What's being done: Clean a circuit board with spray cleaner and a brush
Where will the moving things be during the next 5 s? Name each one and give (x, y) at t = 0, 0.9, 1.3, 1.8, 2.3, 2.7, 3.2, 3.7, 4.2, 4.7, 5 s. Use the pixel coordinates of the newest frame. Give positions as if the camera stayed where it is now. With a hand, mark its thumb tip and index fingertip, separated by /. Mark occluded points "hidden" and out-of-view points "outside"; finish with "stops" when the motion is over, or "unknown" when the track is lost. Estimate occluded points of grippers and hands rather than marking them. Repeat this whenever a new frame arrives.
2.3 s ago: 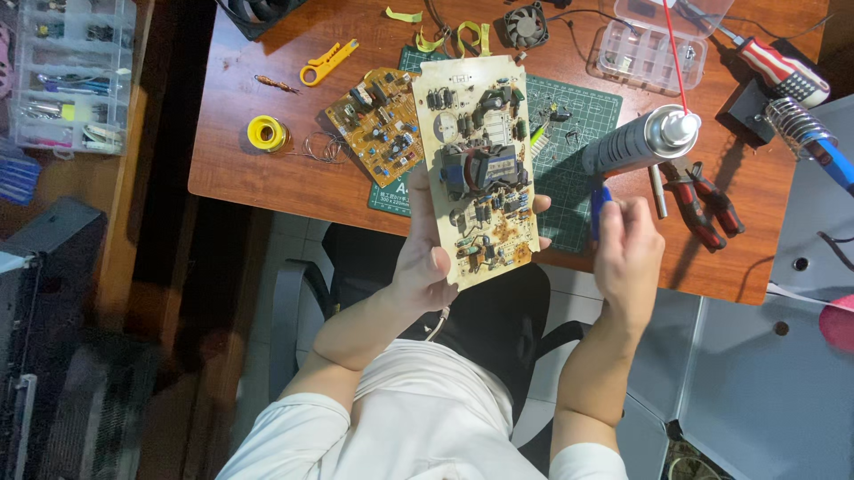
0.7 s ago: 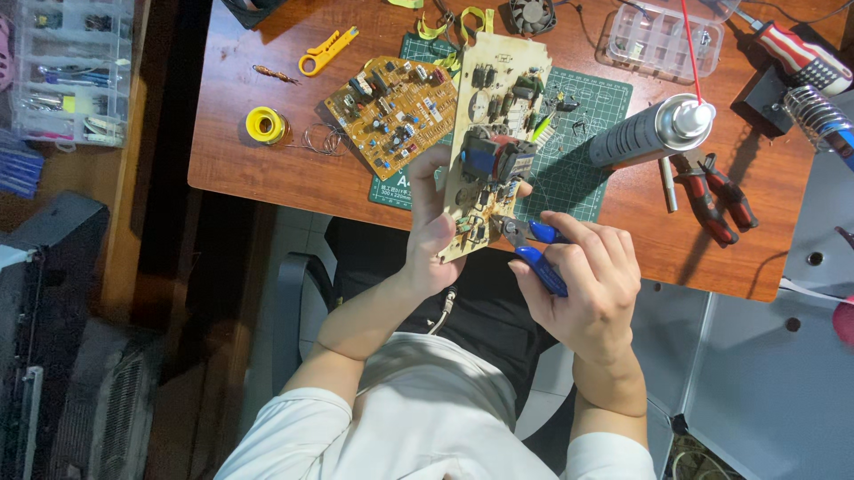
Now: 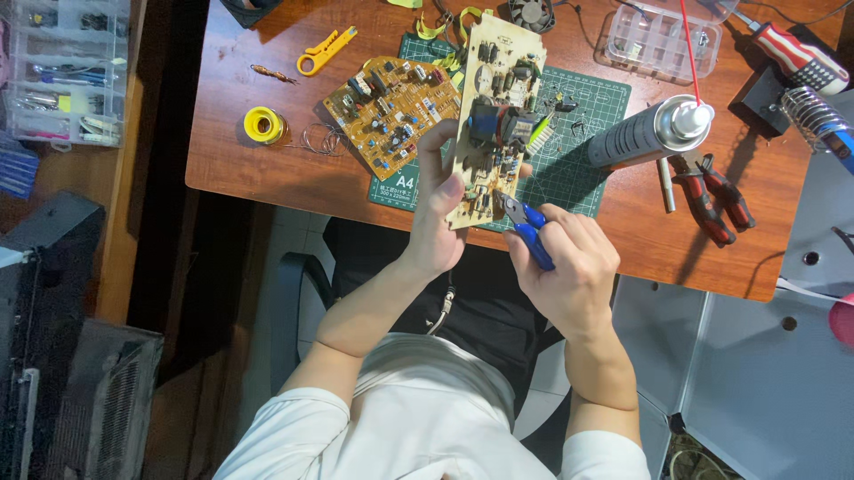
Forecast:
cream circuit board: (496, 123) (505, 121) (505, 116) (498, 115) (508, 121) (515, 125) (488, 117) (484, 121) (485, 114) (481, 99) (480, 98)
blue-handled flush cutters: (527, 225) (540, 220) (535, 218) (554, 215) (539, 213) (539, 217) (557, 184) (532, 173) (537, 180) stops
spray can with red straw: (649, 135) (649, 135) (649, 135) (649, 135) (649, 135) (649, 135) (649, 135) (649, 135) (649, 135) (611, 235) (565, 259)
left hand: (459, 180)/(463, 128) (469, 186)/(472, 124) (470, 176)/(473, 120) (458, 165)/(466, 116) (465, 176)/(476, 119) (467, 180)/(482, 126) (432, 149)/(454, 109) (431, 146)/(450, 119) (443, 146)/(462, 114) (431, 123)/(463, 109) (432, 119)/(464, 108)
right hand: (514, 228)/(542, 246) (519, 225)/(545, 232) (520, 217)/(551, 237) (532, 217)/(550, 240) (523, 214)/(549, 226) (525, 212)/(558, 237) (540, 187)/(565, 205) (509, 182)/(536, 184) (620, 135)/(745, 123) (592, 216)/(683, 191) (540, 250)/(589, 219)

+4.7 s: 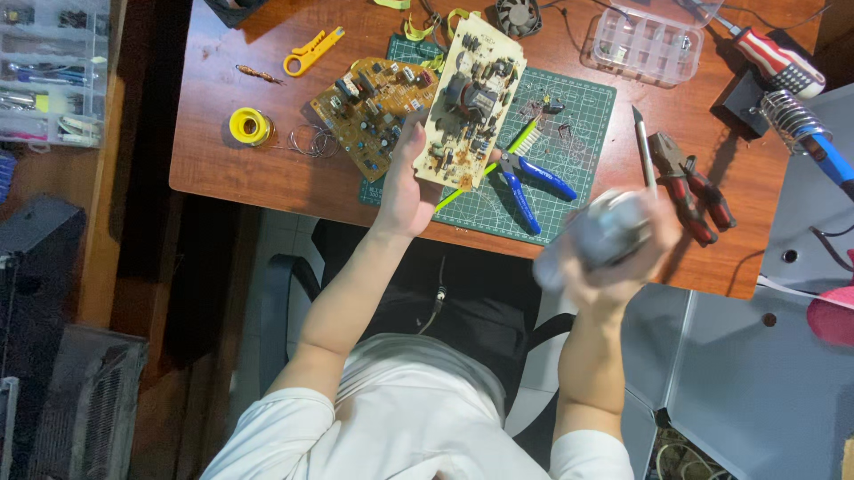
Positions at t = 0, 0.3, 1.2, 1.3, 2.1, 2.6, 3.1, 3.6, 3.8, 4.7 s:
blue-handled flush cutters: (526, 183) (526, 183) (526, 183) (526, 183) (526, 183) (526, 183) (526, 183) (526, 183) (526, 183) (566, 202)
spray can with red straw: (598, 237) (553, 261) (556, 258) (557, 258) (563, 262) (595, 256) (661, 149) (636, 129) stops
left hand: (420, 126)/(451, 112) (421, 122)/(452, 111) (422, 119)/(450, 106) (423, 121)/(456, 107) (425, 121)/(457, 106) (422, 119)/(456, 104) (430, 121)/(452, 105) (428, 118)/(462, 99) (426, 117)/(467, 99) (419, 118)/(455, 103)
right hand: (579, 218)/(667, 194) (529, 252)/(576, 221) (529, 243)/(572, 217) (529, 243)/(572, 217) (531, 246)/(577, 223) (560, 240)/(641, 218) (641, 134)/(746, 122) (599, 111)/(711, 92) (626, 186)/(671, 190) (542, 203)/(571, 177)

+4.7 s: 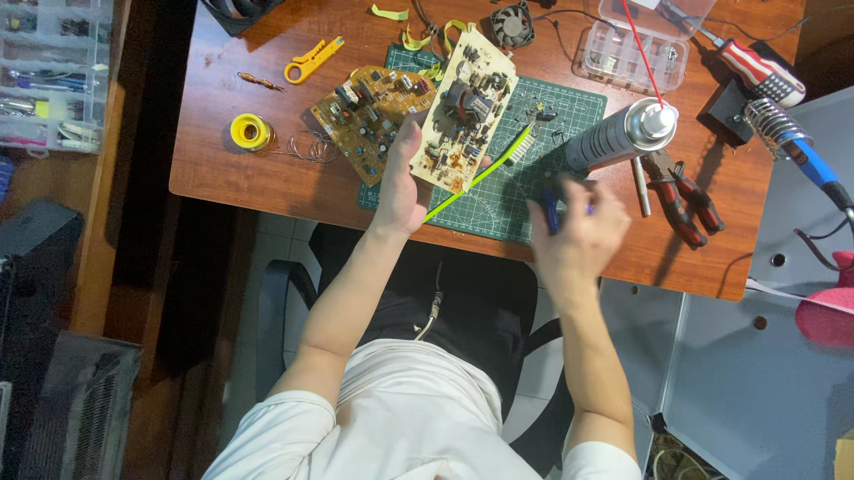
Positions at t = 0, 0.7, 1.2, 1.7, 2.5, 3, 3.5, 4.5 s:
cream circuit board: (463, 111) (433, 108) (471, 128) (512, 121) (511, 114) (473, 133) (466, 157) (466, 115)
blue-handled flush cutters: (560, 203) (578, 217) stops
lime green brush: (483, 173) (523, 198) (576, 213) (552, 197) (579, 207) (620, 232) (556, 223) (578, 251)
left hand: (417, 122)/(452, 109) (398, 121)/(416, 99) (443, 138)/(441, 104) (501, 146)/(507, 125) (474, 105)/(475, 109) (455, 126)/(465, 122) (472, 163)/(492, 88) (430, 139)/(447, 133)
right hand: (537, 207)/(565, 181) (542, 190)/(530, 177) (547, 211)/(553, 202) (514, 206)/(517, 206) (540, 208)/(544, 208) (573, 227)/(596, 220) (518, 174)/(517, 178) (596, 213)/(566, 190)

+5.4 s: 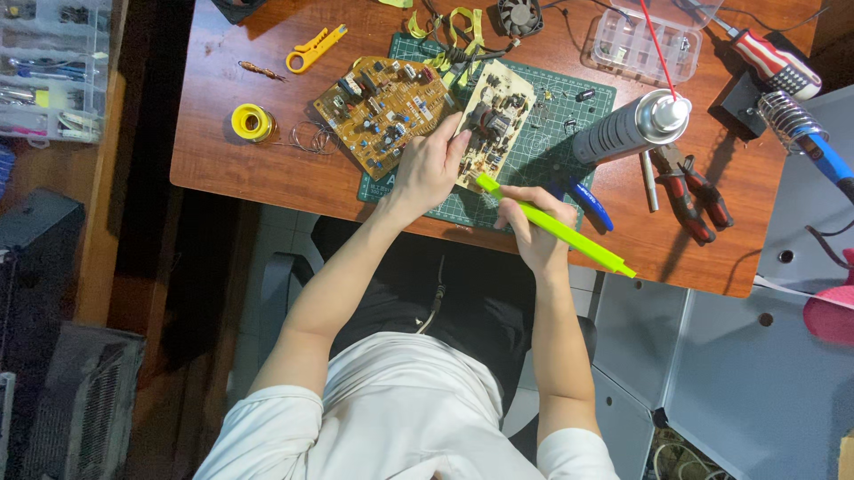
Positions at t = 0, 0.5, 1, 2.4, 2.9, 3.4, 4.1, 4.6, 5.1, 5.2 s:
right hand: (501, 197)/(501, 188) (503, 189)/(494, 199) (507, 182)/(493, 197) (522, 182)/(499, 199) (521, 181)/(500, 202) (520, 183)/(500, 204) (520, 185)/(502, 208) (523, 181)/(504, 208) (529, 180)/(506, 205) (519, 186)/(503, 215)

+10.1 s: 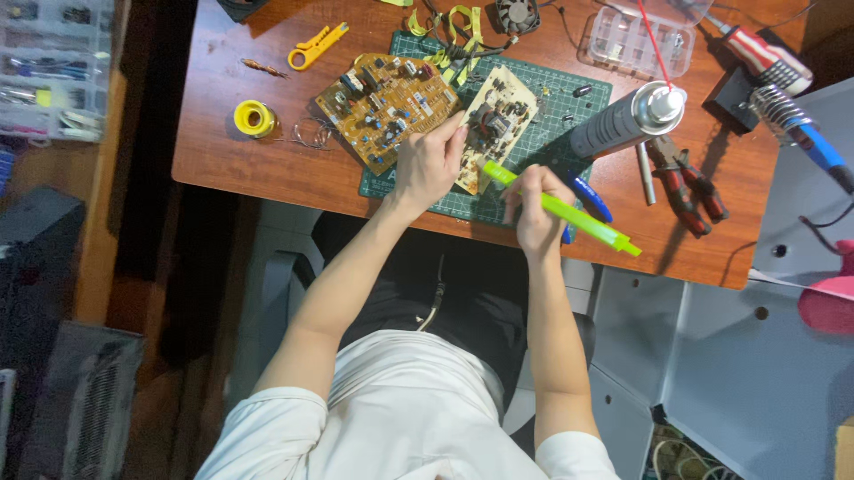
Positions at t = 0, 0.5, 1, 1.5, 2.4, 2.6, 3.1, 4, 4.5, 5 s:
right hand: (532, 167)/(508, 195) (526, 169)/(502, 202) (534, 166)/(507, 197) (531, 171)/(509, 199) (532, 165)/(509, 199) (528, 167)/(508, 205) (528, 167)/(510, 206) (523, 169)/(508, 207) (506, 170)/(501, 175) (504, 179)/(496, 179)

